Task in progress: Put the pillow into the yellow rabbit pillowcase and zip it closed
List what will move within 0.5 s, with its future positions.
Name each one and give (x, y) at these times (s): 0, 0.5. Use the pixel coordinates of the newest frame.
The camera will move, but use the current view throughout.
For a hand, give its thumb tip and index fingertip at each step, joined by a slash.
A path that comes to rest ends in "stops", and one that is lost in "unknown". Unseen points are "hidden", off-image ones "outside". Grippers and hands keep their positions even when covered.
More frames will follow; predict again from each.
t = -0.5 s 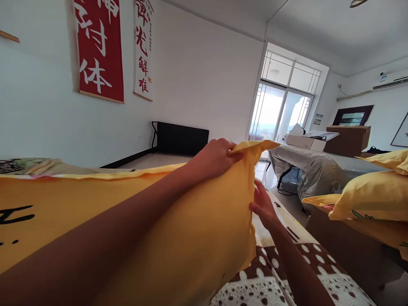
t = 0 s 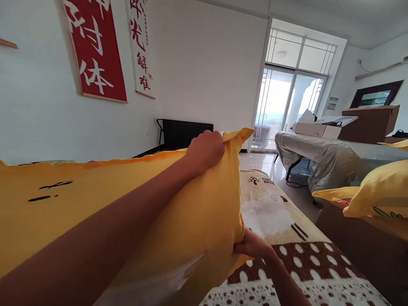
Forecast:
yellow rabbit pillowcase: (156, 234) (161, 226)
right hand: (232, 254)/(221, 243) (244, 247)/(238, 238)

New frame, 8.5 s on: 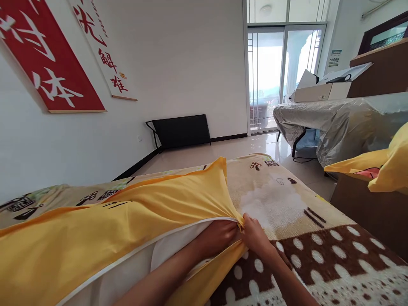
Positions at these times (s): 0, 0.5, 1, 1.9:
yellow rabbit pillowcase: (121, 234) (128, 225) (130, 224) (122, 225)
right hand: (248, 231)/(243, 226) (253, 238)/(247, 235) (256, 247)/(250, 245) (247, 223)/(242, 223)

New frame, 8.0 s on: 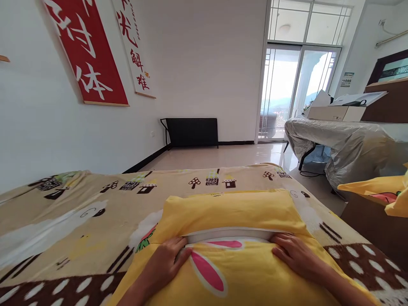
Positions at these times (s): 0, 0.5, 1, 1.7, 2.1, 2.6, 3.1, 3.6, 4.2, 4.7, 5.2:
yellow rabbit pillowcase: (236, 259) (235, 255) (247, 254) (245, 263) (250, 293) (243, 295) (242, 297) (243, 295) (241, 298) (244, 299) (245, 302)
left hand: (190, 248)/(183, 257) (190, 199)/(175, 206) (204, 214)/(189, 229) (196, 191)/(180, 205) (201, 245)/(193, 256) (178, 247)/(184, 233) (163, 269)/(173, 255) (160, 260)/(160, 265) (155, 261)/(155, 265) (152, 261)/(150, 269) (179, 257)/(181, 264)
right hand: (275, 247)/(279, 252) (283, 204)/(288, 198) (274, 214)/(282, 223) (291, 193)/(302, 203) (286, 235)/(292, 246) (245, 239)/(238, 235) (189, 282)/(187, 265) (181, 269)/(179, 274) (163, 260)/(164, 262) (199, 253)/(195, 258) (194, 250)/(192, 252)

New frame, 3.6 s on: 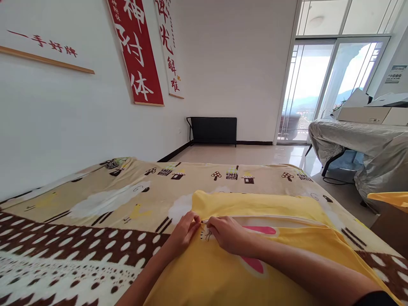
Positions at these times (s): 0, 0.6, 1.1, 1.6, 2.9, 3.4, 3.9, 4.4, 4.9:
left hand: (198, 222)/(197, 226) (197, 220)/(195, 224) (195, 220)/(192, 226) (213, 220)/(214, 226) (235, 234)/(232, 233) (232, 230)/(233, 233) (223, 226)/(229, 231) (220, 228)/(228, 232) (223, 226)/(224, 234)
right hand: (214, 230)/(212, 234) (201, 222)/(201, 223) (227, 222)/(224, 225) (224, 218)/(222, 220) (244, 233)/(246, 233) (245, 233)/(244, 235) (280, 226)/(281, 231) (320, 230)/(323, 237) (342, 238)/(344, 241)

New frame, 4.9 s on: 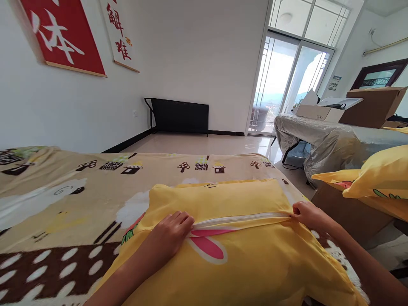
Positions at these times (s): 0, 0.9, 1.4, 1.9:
yellow rabbit pillowcase: (226, 247) (224, 244) (224, 233) (222, 232)
left hand: (185, 226)/(186, 234) (161, 226)/(160, 233) (202, 195)/(202, 193) (158, 199)/(158, 193)
right hand: (294, 215)/(295, 218) (280, 211)/(280, 212) (240, 192)/(237, 188) (272, 189)/(273, 186)

